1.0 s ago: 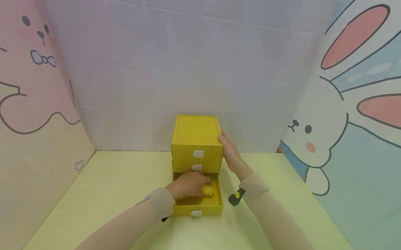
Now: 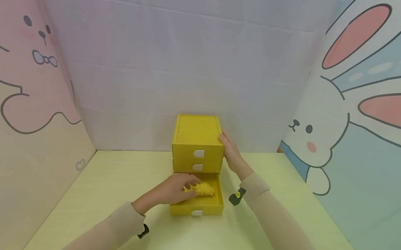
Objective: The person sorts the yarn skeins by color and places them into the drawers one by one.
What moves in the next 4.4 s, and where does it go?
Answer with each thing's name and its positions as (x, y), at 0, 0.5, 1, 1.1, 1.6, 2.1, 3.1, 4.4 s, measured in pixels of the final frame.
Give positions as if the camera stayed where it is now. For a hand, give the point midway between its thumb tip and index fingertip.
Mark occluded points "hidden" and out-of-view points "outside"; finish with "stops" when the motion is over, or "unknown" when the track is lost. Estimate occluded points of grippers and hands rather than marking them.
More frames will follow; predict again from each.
yellow yarn skein: (197, 189) (196, 189) (196, 189) (196, 189) (196, 189) (196, 189) (195, 180) hidden
yellow drawer with white handle: (197, 201) (197, 201) (197, 201) (197, 201) (197, 201) (198, 201) (197, 189) (197, 177)
left hand: (198, 189) (198, 198) (194, 209) (194, 211) (194, 218) (196, 216) (197, 201) (197, 181)

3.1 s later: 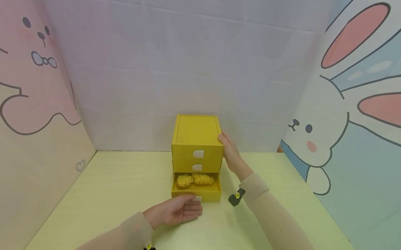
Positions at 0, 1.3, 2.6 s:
yellow drawer with white handle: (197, 190) (197, 178) (197, 177)
left hand: (197, 201) (197, 182) (195, 183)

